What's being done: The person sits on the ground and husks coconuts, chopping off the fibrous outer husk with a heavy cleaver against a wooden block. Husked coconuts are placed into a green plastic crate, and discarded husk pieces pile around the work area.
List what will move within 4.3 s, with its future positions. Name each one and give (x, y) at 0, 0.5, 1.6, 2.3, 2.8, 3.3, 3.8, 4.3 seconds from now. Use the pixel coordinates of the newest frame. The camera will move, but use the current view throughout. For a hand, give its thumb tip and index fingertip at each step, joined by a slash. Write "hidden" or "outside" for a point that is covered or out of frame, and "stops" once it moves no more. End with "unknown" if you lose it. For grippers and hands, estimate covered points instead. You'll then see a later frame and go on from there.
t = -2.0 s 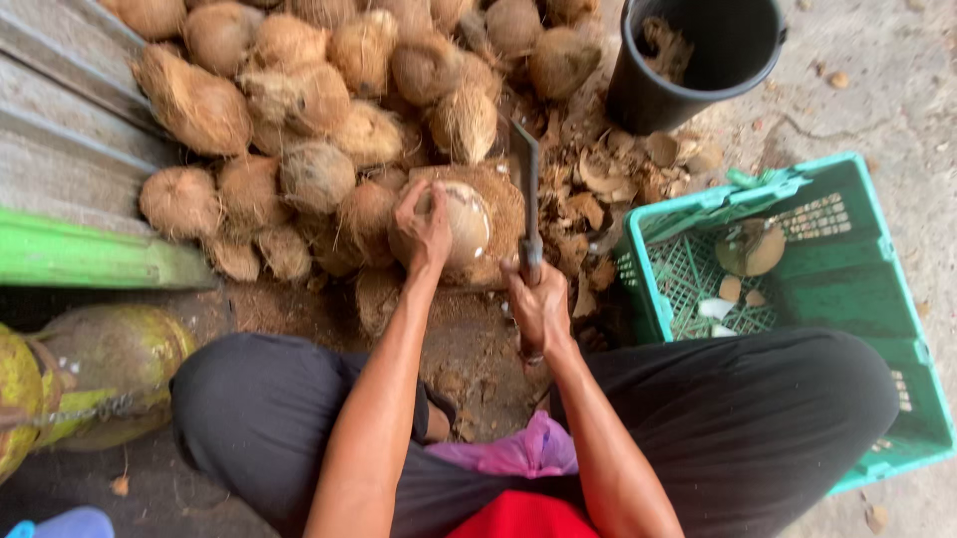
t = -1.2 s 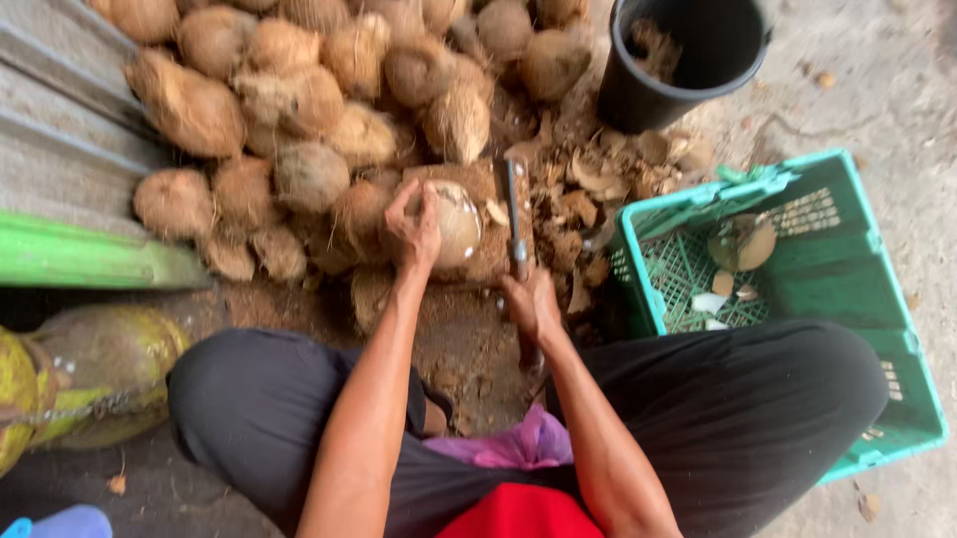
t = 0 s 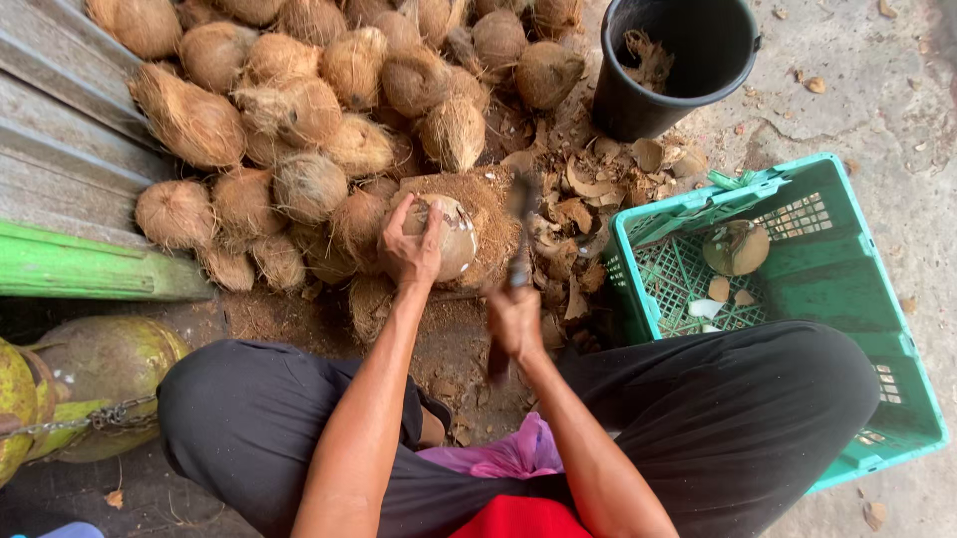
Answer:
heavy cleaver with wooden handle: (519, 257) (509, 257) (494, 256) (522, 248) (514, 248) (538, 243) (508, 252) (492, 265)
left hand: (432, 203)/(412, 195) (427, 210)/(401, 204) (433, 203)/(406, 199) (438, 220)/(408, 209) (433, 219)/(403, 213) (432, 215)/(403, 208) (447, 217)/(416, 195) (436, 203)/(401, 188)
right hand: (486, 283)/(498, 303) (483, 283)/(494, 308) (484, 285)/(501, 298) (503, 287)/(510, 303) (495, 291)/(508, 315) (507, 282)/(516, 302) (489, 298)/(502, 312) (475, 301)/(492, 317)

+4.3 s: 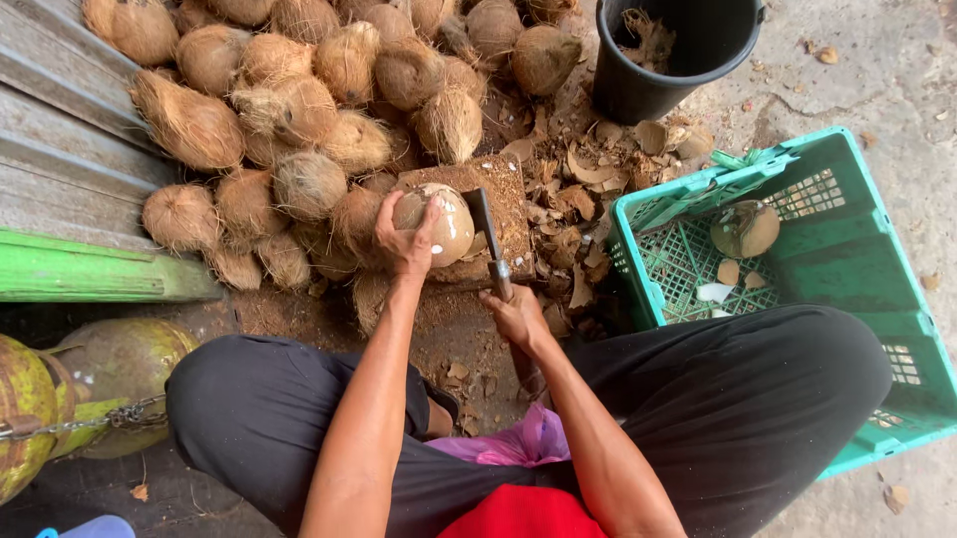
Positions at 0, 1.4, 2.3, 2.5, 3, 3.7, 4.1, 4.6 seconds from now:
heavy cleaver with wooden handle: (495, 256) (493, 242) (529, 225) (500, 243) (497, 241) (508, 246) stops
smooth tan coconut with white nicks: (432, 224) (432, 217) (436, 218) (439, 221) (439, 223) (446, 224) stops
left hand: (436, 195)/(401, 182) (408, 182)/(399, 202) (423, 185)/(417, 196) (434, 183)/(411, 193) (453, 201)/(392, 205) (458, 185)/(420, 178) (466, 191)/(425, 185) (451, 188)/(426, 183)
right hand: (480, 293)/(497, 308) (480, 275)/(484, 292) (499, 259)/(510, 283) (490, 283)/(503, 293) (483, 281)/(500, 294) (497, 277)/(517, 299) stops

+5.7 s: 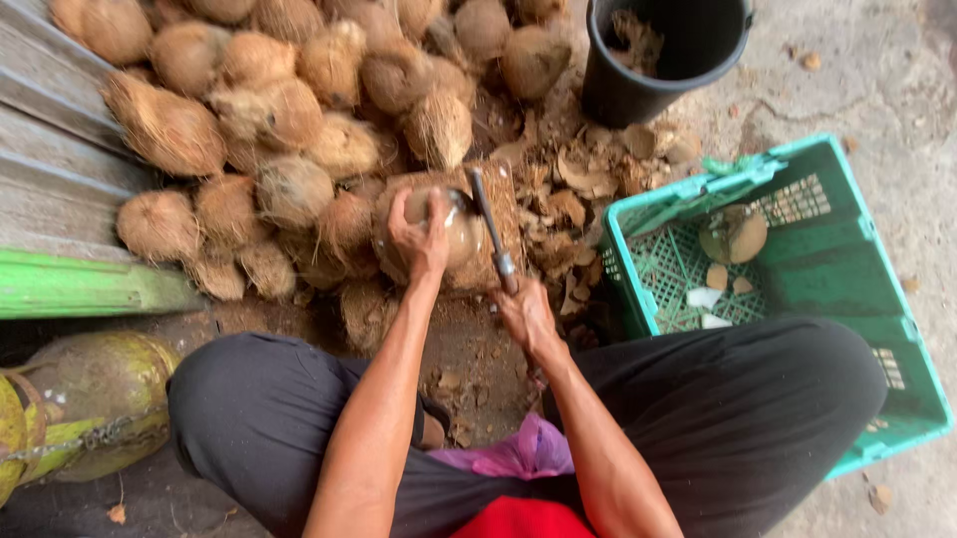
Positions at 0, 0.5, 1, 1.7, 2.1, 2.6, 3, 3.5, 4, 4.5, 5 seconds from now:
heavy cleaver with wooden handle: (499, 250) (506, 244) (516, 244) (503, 261) (493, 256) (508, 254) (494, 255) (517, 236) (473, 254) (484, 248) (484, 253)
smooth tan coconut with white nicks: (441, 227) (441, 231) (439, 233) (436, 234) (437, 230) (436, 231) (430, 235) (418, 217) (412, 218) (414, 219) (383, 232)
left hand: (436, 192)/(414, 193) (429, 200)/(414, 202) (429, 204)/(413, 200) (424, 203)/(405, 195) (429, 202)/(408, 197) (428, 204)/(407, 200) (435, 200)/(381, 208) (453, 220)/(410, 181) (398, 176)/(402, 185) (403, 186)/(407, 185) (361, 208)/(348, 207)
right hand: (492, 287)/(493, 302) (488, 284)/(513, 306) (496, 282)/(512, 304) (490, 292)/(491, 305) (483, 288)/(494, 306) (488, 277)/(496, 301) (479, 295)/(502, 312) (499, 269)/(510, 277) (471, 280)/(484, 291) (486, 282)/(489, 294) (473, 286)/(494, 301)

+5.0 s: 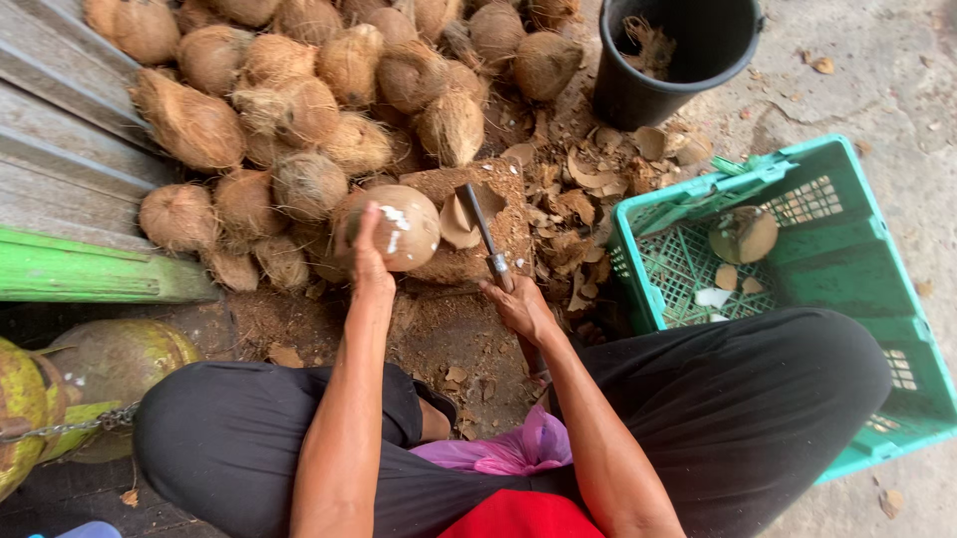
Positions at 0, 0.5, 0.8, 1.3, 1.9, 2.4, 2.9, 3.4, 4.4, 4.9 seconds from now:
heavy cleaver with wooden handle: (493, 251) (486, 254) (484, 258) (490, 260) (473, 260) (607, 222) (482, 257) (591, 205) (538, 223) (583, 205)
smooth tan coconut with white nicks: (395, 229) (655, 227) (710, 292) (706, 278) (701, 292) stops
reddish-brown fibrous coconut: (342, 229) (342, 229) (342, 229) (342, 229) (342, 229) (367, 223) (359, 252) (336, 241) (437, 219) (436, 217)
curved coconut shell piece: (462, 218) (462, 218) (462, 218) (462, 218) (462, 218) (625, 160) (610, 167) stops
left hand: (375, 204)/(362, 204) (670, 206)/(634, 182) (758, 303)/(714, 244) (734, 292)/(719, 249) (358, 228)/(324, 240) (418, 216)/(351, 226) (392, 238)/(328, 261) (368, 220)/(291, 217) (435, 181)/(426, 170) (434, 182)/(421, 168)
right hand: (483, 284)/(503, 299) (474, 283)/(491, 299) (471, 292)/(490, 308) (474, 293)/(493, 310) (471, 299)/(490, 310) (573, 255)/(580, 271) (475, 295)/(487, 305) (558, 234)/(564, 241) (519, 261)/(523, 279) (532, 249)/(534, 268)

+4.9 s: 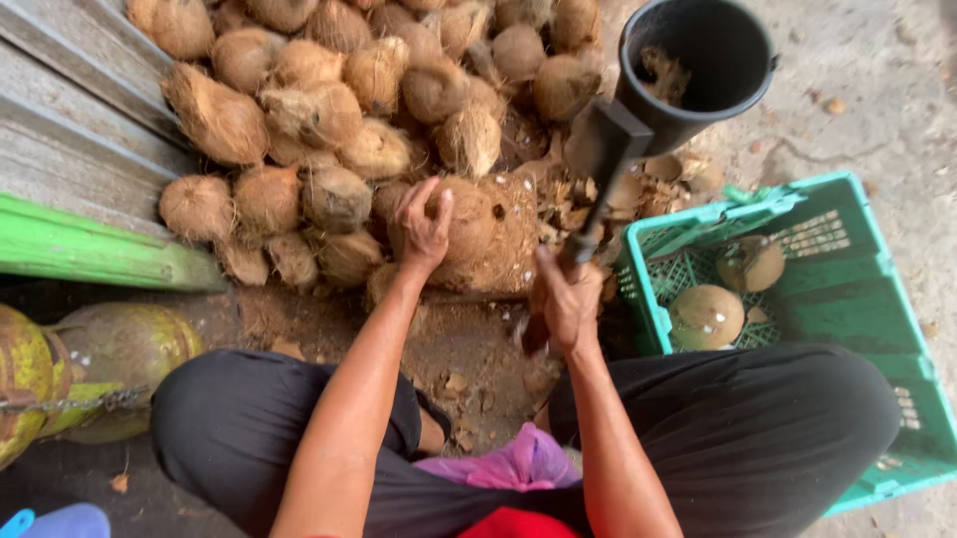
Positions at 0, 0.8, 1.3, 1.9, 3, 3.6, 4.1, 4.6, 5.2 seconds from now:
heavy cleaver with wooden handle: (592, 224) (529, 246) (531, 242) (525, 244) (520, 253) (526, 256) (543, 245) (565, 229) (571, 230)
left hand: (447, 192)/(434, 178) (498, 217)/(468, 151) (435, 179)/(398, 170) (449, 241)/(421, 181) (447, 199)/(426, 189) (445, 186)/(423, 182) (455, 195)/(439, 182) (464, 200)/(452, 181) (469, 202)/(455, 183)
right hand: (539, 264)/(539, 283) (512, 280)/(523, 290) (508, 278)/(516, 289) (509, 274)/(509, 283) (489, 282)/(506, 299) (508, 290)/(522, 308) (513, 273)/(526, 295) (531, 268)/(549, 291) (516, 275)/(521, 292)

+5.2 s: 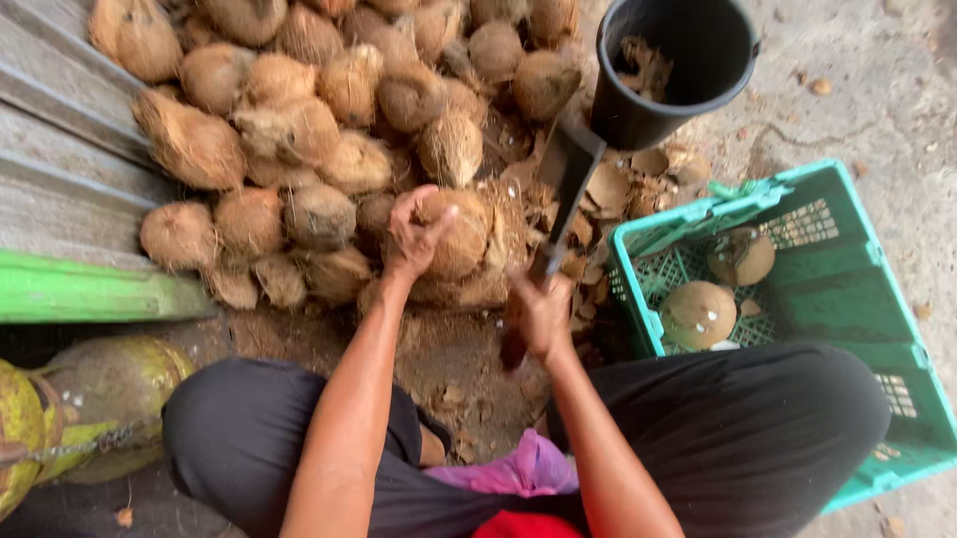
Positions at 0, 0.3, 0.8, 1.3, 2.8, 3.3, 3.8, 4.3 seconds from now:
heavy cleaver with wooden handle: (558, 235) (547, 239) (501, 260) (506, 263) (538, 253) stops
left hand: (455, 208)/(440, 188) (428, 192)/(421, 185) (434, 182)/(388, 163) (443, 193)/(429, 192) (452, 221)/(421, 196) (453, 213)/(416, 183) (486, 221)/(463, 172) (478, 221)/(446, 164)
right hand: (507, 279)/(514, 296) (511, 275)/(522, 297) (486, 296)/(494, 311) (479, 296)/(491, 306) (495, 264)/(458, 208) (480, 232)/(483, 224) (476, 239)/(491, 260) (477, 237)/(485, 252)

